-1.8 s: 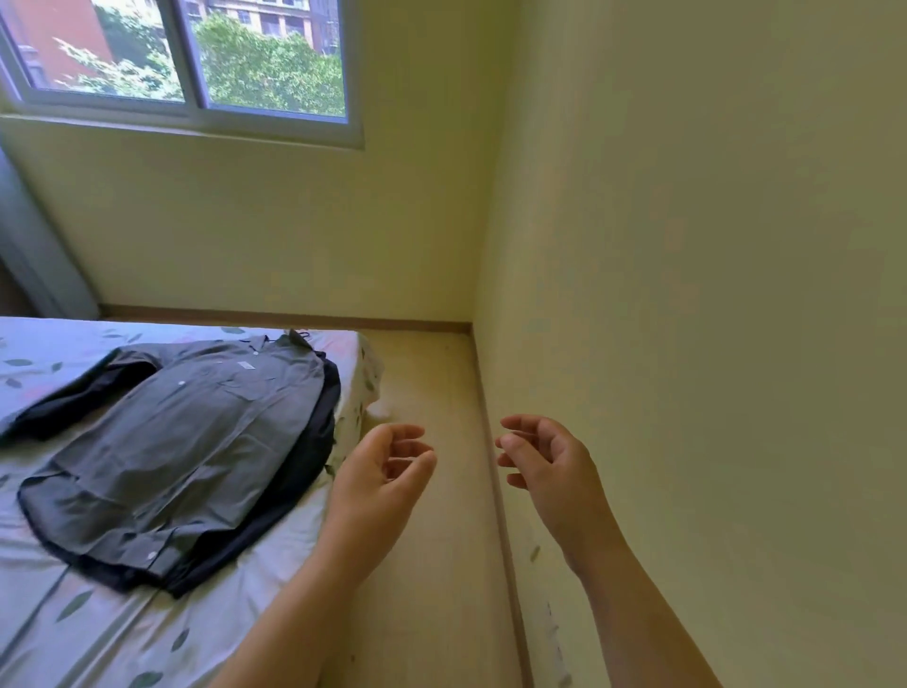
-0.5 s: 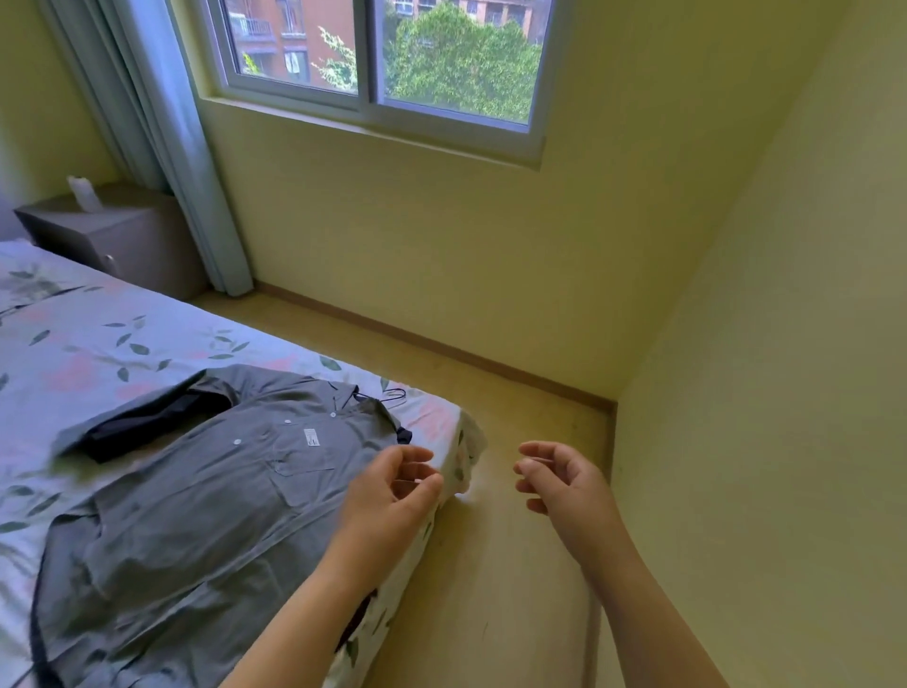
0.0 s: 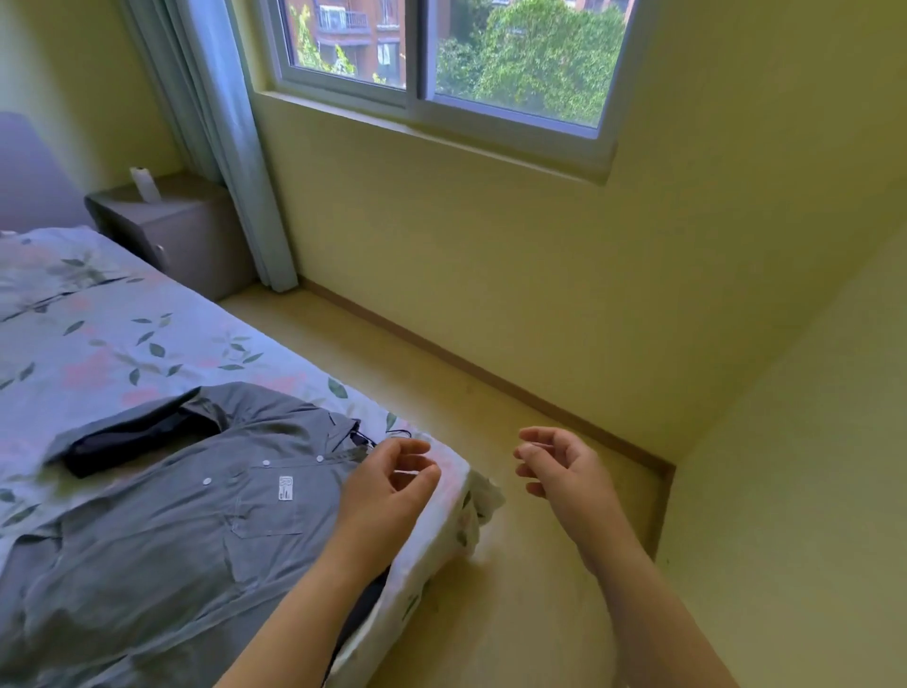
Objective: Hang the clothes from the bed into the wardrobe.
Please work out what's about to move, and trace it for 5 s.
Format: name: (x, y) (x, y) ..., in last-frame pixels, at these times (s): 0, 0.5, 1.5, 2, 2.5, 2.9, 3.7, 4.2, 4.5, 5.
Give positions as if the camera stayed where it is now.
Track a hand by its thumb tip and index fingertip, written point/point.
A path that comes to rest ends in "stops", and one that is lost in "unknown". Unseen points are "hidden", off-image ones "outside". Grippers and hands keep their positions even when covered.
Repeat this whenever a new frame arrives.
gray shirt on purple hanger: (184, 546) (184, 546) (184, 546) (184, 546) (214, 554) (211, 551) (191, 566) (175, 554) (182, 540) (285, 432)
black jacket on beige hanger: (142, 440) (142, 440) (142, 440) (142, 440) (142, 440) (142, 440) (373, 550) (347, 518) (338, 467) (347, 376)
left hand: (433, 467)/(432, 448) (420, 380)/(418, 367) (387, 399)/(384, 391) (387, 450)/(381, 450) (384, 472)/(376, 474) (347, 456)/(346, 462) (305, 461)/(315, 478) (281, 428)/(286, 435) (244, 385)/(260, 395) (262, 253)/(280, 287)
right hand: (524, 444)/(519, 434) (490, 358)/(485, 352) (427, 360)/(421, 361) (421, 406)/(416, 408) (425, 434)/(421, 437) (416, 453)/(412, 456) (382, 465)/(383, 478) (349, 412)/(354, 433) (323, 331)/(340, 357) (336, 198)/(353, 225)

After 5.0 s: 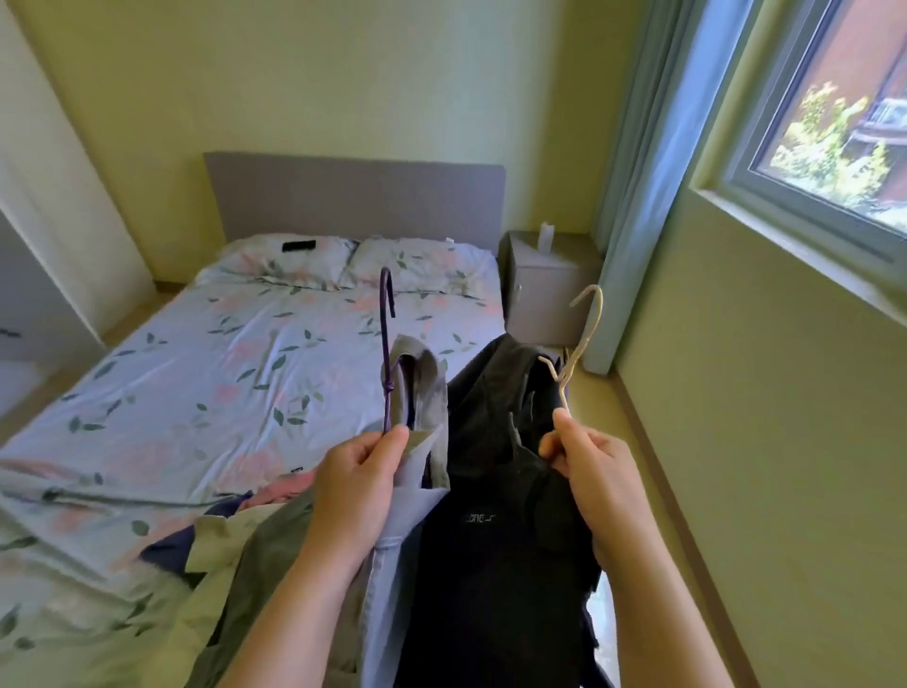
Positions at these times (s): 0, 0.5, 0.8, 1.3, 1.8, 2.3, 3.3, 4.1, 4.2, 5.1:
gray shirt on purple hanger: (380, 560) (410, 612) outside outside outside outside outside outside outside outside
black jacket on beige hanger: (496, 553) (587, 624) (534, 687) outside outside outside outside outside outside outside
left hand: (399, 424)/(384, 476) (416, 525)/(389, 619) outside unknown
right hand: (553, 405)/(536, 464) (599, 425)/(587, 507) (485, 509)/(466, 644) unknown

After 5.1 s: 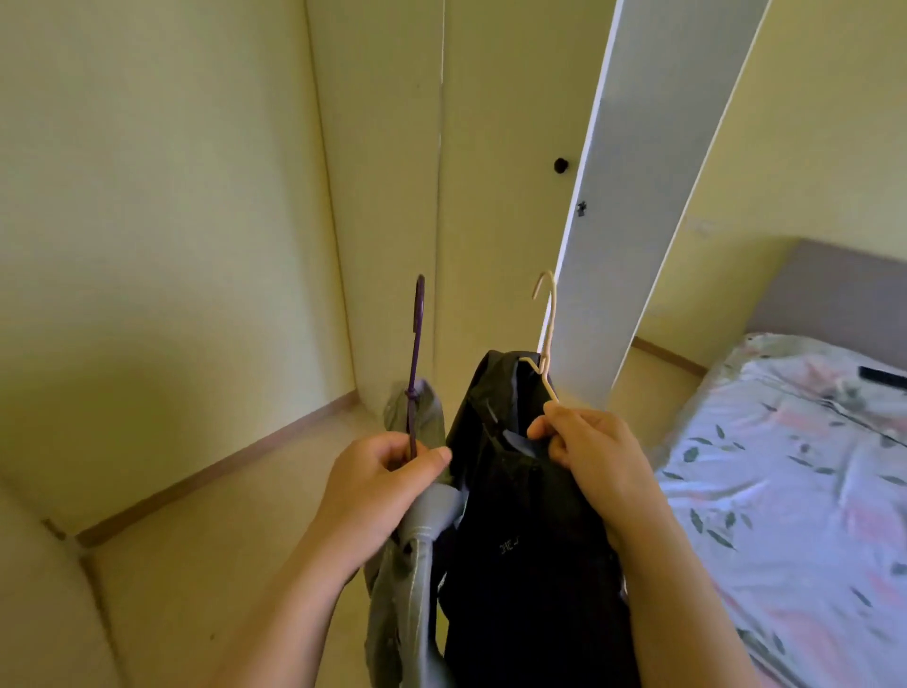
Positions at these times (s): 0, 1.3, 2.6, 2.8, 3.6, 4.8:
gray shirt on purple hanger: (408, 567) (540, 323) (651, 282) (666, 277) (653, 258) (582, 200)
black jacket on beige hanger: (527, 560) (590, 348) (697, 294) (712, 289) (693, 264) (610, 198)
left hand: (447, 444)/(425, 477) (587, 298)/(561, 298) (688, 253)/(674, 263) (703, 251)/(689, 257) (672, 232)/(663, 239) (590, 175)/(582, 186)
right hand: (550, 403)/(528, 440) (653, 294)/(626, 299) (732, 252)/(715, 259) (741, 249)/(725, 255) (708, 229)/(698, 234) (607, 167)/(606, 173)

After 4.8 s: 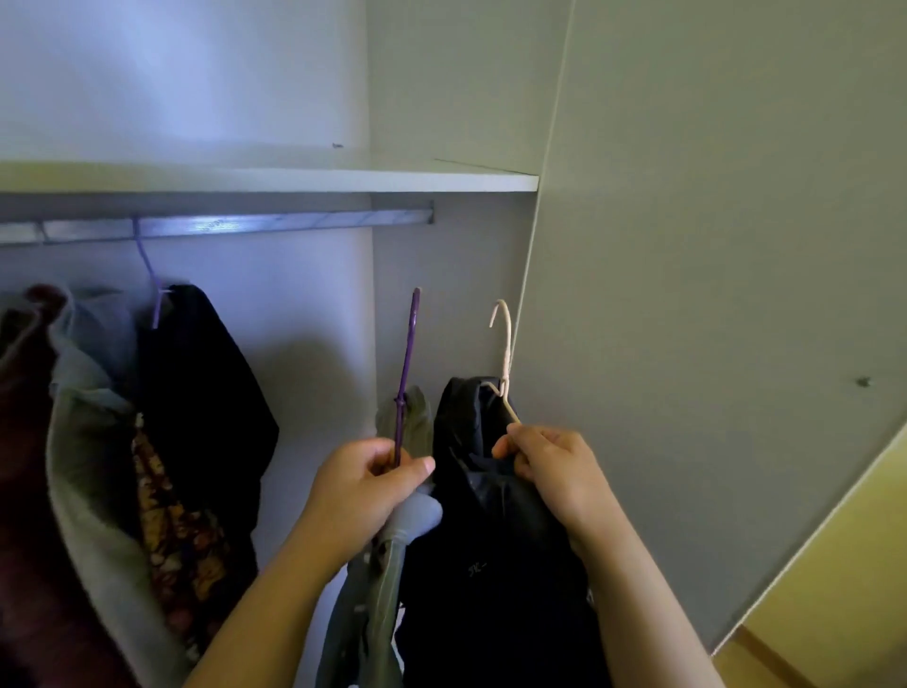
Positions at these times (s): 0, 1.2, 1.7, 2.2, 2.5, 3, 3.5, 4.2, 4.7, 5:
gray shirt on purple hanger: (380, 567) (255, 425) (253, 404) (270, 413) (270, 407) (262, 414) (254, 419) (254, 416) (253, 429) (255, 446)
black jacket on beige hanger: (493, 567) (352, 392) (358, 372) (367, 373) (365, 372) (340, 362) (327, 359) (321, 371) (311, 381) (307, 396)
left hand: (435, 458)/(415, 482) (263, 337)/(268, 343) (251, 286)/(254, 302) (247, 313)/(247, 328) (252, 323)/(231, 321) (235, 358)/(246, 356) (232, 359)/(241, 364) (232, 359)/(243, 358) (238, 382)/(244, 389) (252, 427)/(242, 411)
right hand: (512, 422)/(496, 458) (358, 313)/(346, 336) (353, 299)/(341, 320) (352, 309)/(341, 329) (351, 308)/(340, 330) (332, 281)/(321, 304) (315, 259)/(303, 280) (305, 338)/(328, 313) (333, 371)/(348, 349) (333, 406)/(344, 396)

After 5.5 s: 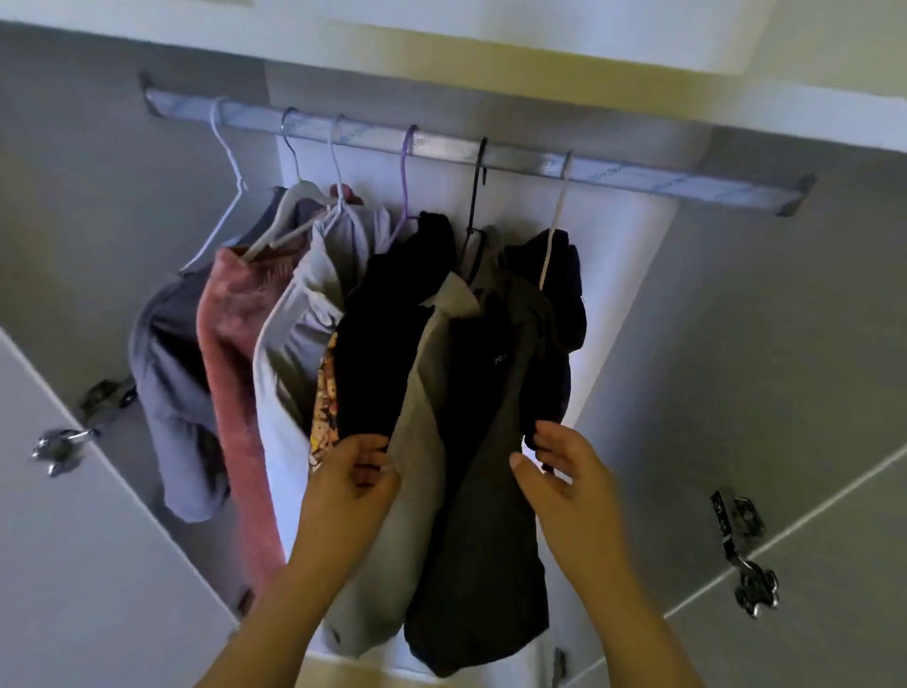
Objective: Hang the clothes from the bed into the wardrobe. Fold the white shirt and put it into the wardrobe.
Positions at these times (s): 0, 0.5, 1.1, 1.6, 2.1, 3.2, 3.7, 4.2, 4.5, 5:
left hand: (396, 469)/(393, 445) (102, 663)/(94, 630) unknown
right hand: (513, 456)/(529, 425) (262, 571)/(248, 559) outside unknown

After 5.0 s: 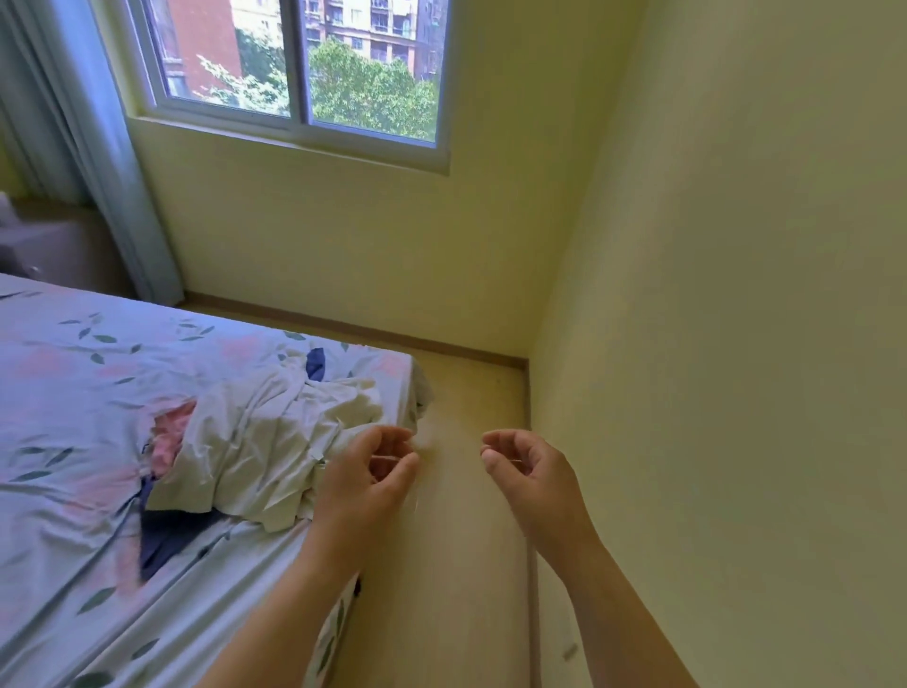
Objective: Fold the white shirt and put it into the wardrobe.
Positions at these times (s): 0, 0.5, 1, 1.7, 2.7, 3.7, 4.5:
white shirt: (269, 447) (269, 447) (269, 447) (269, 447) (269, 447) (293, 447) (303, 365)
left hand: (416, 456)/(415, 437) (363, 370)/(361, 356) (389, 305)/(386, 296) (331, 277)/(328, 270) (307, 344)/(305, 339) (297, 388)/(296, 387) (306, 323)/(286, 324)
right hand: (484, 451)/(480, 440) (418, 358)/(414, 348) (429, 287)/(425, 282) (373, 267)/(369, 265) (328, 324)/(321, 328) (309, 370)/(295, 364) (309, 298)/(311, 295)

